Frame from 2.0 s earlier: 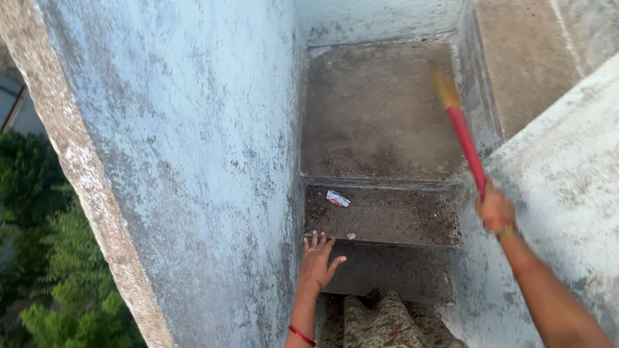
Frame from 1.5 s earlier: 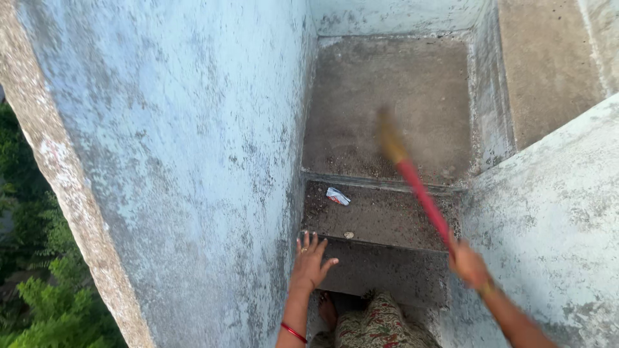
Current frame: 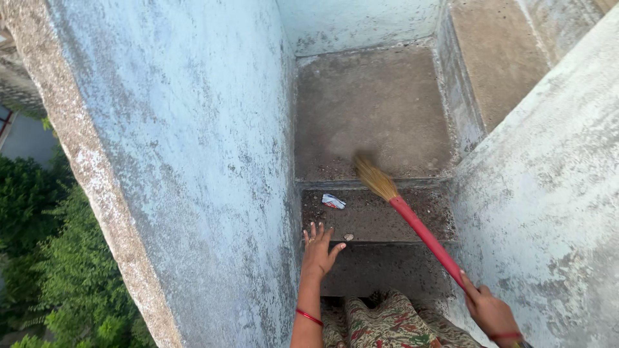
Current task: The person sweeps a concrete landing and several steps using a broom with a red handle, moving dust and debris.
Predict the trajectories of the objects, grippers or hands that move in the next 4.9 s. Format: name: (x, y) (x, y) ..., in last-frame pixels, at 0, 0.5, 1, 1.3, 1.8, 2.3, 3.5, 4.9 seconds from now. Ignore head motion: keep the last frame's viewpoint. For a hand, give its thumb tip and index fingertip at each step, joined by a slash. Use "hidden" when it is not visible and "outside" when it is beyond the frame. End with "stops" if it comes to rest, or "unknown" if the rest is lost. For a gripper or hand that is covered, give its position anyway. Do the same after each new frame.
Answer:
grass broom with red handle: (414, 221) (419, 192) (465, 221) (427, 259) (441, 226) (425, 231) (450, 207) (393, 89)
left hand: (344, 245)/(330, 229) (345, 246)/(332, 229) (343, 245)/(330, 228) (345, 242)/(334, 224) (348, 244)/(338, 225) (346, 247)/(336, 228) (345, 245)/(333, 228) (334, 258)/(319, 249)
right hand: (462, 292)/(459, 266) (450, 253)/(449, 230) (482, 295)/(492, 269) outside/(479, 323) (452, 318)/(466, 296) (413, 272)/(412, 274) (457, 272)/(466, 267) (399, 125)/(405, 125)

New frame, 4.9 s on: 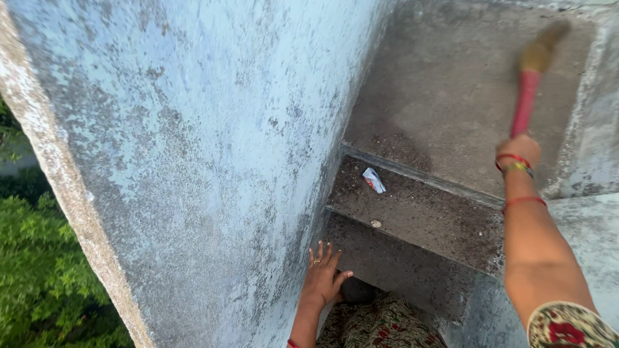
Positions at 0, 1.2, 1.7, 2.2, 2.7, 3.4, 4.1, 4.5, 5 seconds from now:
grass broom with red handle: (528, 87) (510, 35) (449, 58) (431, 35) (558, 95) (432, 151) (414, 174) (548, 128) (408, 115)
left hand: (353, 272)/(339, 250) (357, 268)/(348, 251) (356, 266)/(346, 250) (352, 267)/(343, 252) (346, 275)/(335, 257) (346, 289)/(332, 267) (348, 293)/(334, 268) (347, 297)/(333, 273) (345, 298)/(332, 275)
right hand: (508, 139)/(517, 142) (488, 60)/(499, 57) (482, 119)/(495, 101) (471, 75)/(478, 70) (558, 165)/(568, 162) (513, 221)/(498, 188) (462, 242)/(466, 217) (529, 183)/(544, 183) (453, 164)/(449, 144)

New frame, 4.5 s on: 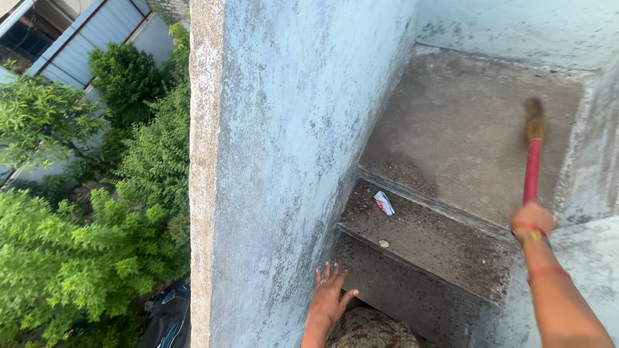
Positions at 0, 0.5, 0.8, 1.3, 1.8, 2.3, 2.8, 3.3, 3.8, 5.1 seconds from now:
grass broom with red handle: (534, 157) (416, 140) (447, 206) (400, 173) (395, 249) (385, 239) (372, 229) (357, 223) (387, 208) (359, 203)
left hand: (357, 291)/(344, 272) (356, 293)/(343, 274) (352, 285)/(340, 268) (353, 278)/(343, 257) (342, 263)/(336, 242) (344, 258)/(342, 236) (342, 261)/(341, 240) (340, 258)/(339, 238) (341, 257)/(340, 236) (336, 253)/(335, 234)
right hand: (519, 202)/(532, 203) (453, 184)/(450, 167) (508, 276)/(513, 244) (410, 215)/(410, 213) (405, 334)/(406, 324) (377, 302)/(388, 296) (364, 300)/(378, 293) (357, 289)/(374, 274) (363, 257)/(382, 249) (361, 264)/(377, 247)

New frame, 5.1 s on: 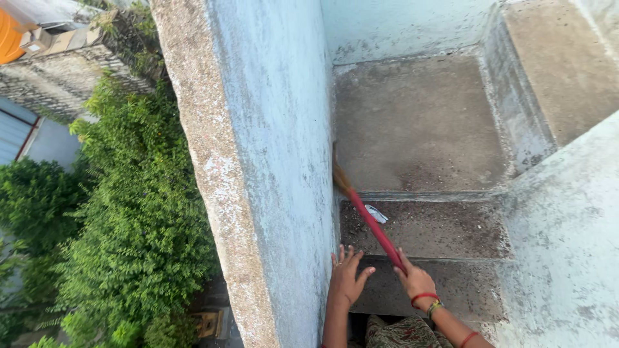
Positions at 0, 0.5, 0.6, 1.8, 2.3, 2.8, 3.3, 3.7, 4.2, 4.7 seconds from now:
grass broom with red handle: (364, 213) (378, 238) (389, 238) (402, 168) (363, 144) (369, 113) (363, 95) (441, 90) (419, 84) (421, 92)
left hand: (374, 269)/(361, 252) (374, 268)/(362, 251) (373, 267)/(361, 250) (388, 236)/(374, 221) (382, 195)/(366, 182) (381, 193)/(370, 183) (379, 197)/(370, 191) (379, 199)/(372, 193) stops
right hand: (394, 267)/(399, 245) (414, 297)/(420, 273) (420, 306)/(426, 284) (398, 222)/(411, 207) (382, 194)/(386, 179) (387, 149)/(392, 138) (383, 129)/(387, 119) (413, 122)/(421, 119) (399, 125)/(408, 121) (399, 132)/(414, 124)

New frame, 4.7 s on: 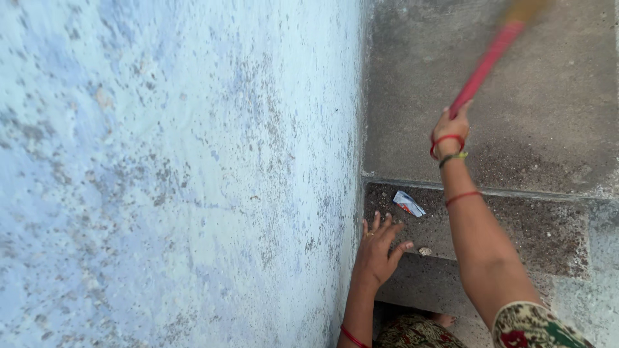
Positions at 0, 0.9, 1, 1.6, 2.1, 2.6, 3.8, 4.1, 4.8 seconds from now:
grass broom with red handle: (499, 46) (546, 207) (481, 192) (511, 212) (498, 238) (573, 265) (543, 274) (554, 281) (564, 294)
left hand: (411, 242)/(400, 223) (412, 243)/(401, 223) (418, 241)/(407, 219) (448, 258)/(438, 227) (458, 268)/(448, 234) (461, 283)/(449, 248) (464, 297)/(452, 261) (471, 298)/(457, 261) (474, 298)/(458, 261)
right hand: (448, 110)/(473, 99) (482, 275)/(473, 290) (436, 279)/(443, 284) (470, 298)/(488, 289) (494, 335)/(519, 316) outside/(574, 345) (497, 307)/(488, 308) (498, 320)/(495, 322) (522, 328)/(508, 335)

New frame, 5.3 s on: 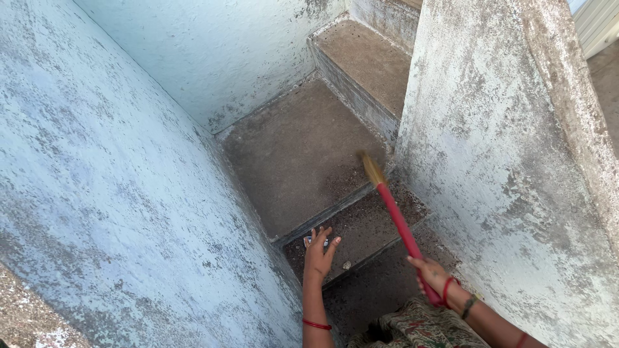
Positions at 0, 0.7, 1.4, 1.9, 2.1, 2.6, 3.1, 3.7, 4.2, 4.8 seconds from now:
grass broom with red handle: (398, 218) (403, 212) (390, 199) (381, 180) (395, 197) (398, 208) (431, 176) (427, 174) (431, 193) (423, 185)
left hand: (340, 238)/(331, 228) (337, 237)/(328, 227) (349, 246)/(336, 238) (349, 271)/(331, 266) (352, 278)/(334, 274) (363, 261)/(346, 256) (358, 255)/(343, 248) stops
right hand: (409, 257)/(411, 268) (415, 257)/(424, 240) (444, 251)/(440, 226) (426, 220)/(416, 194) (455, 238)/(445, 213) (455, 248)/(443, 222) (467, 219)/(464, 196) (463, 223)/(463, 199) (468, 251)/(470, 226) (450, 231)/(454, 209)

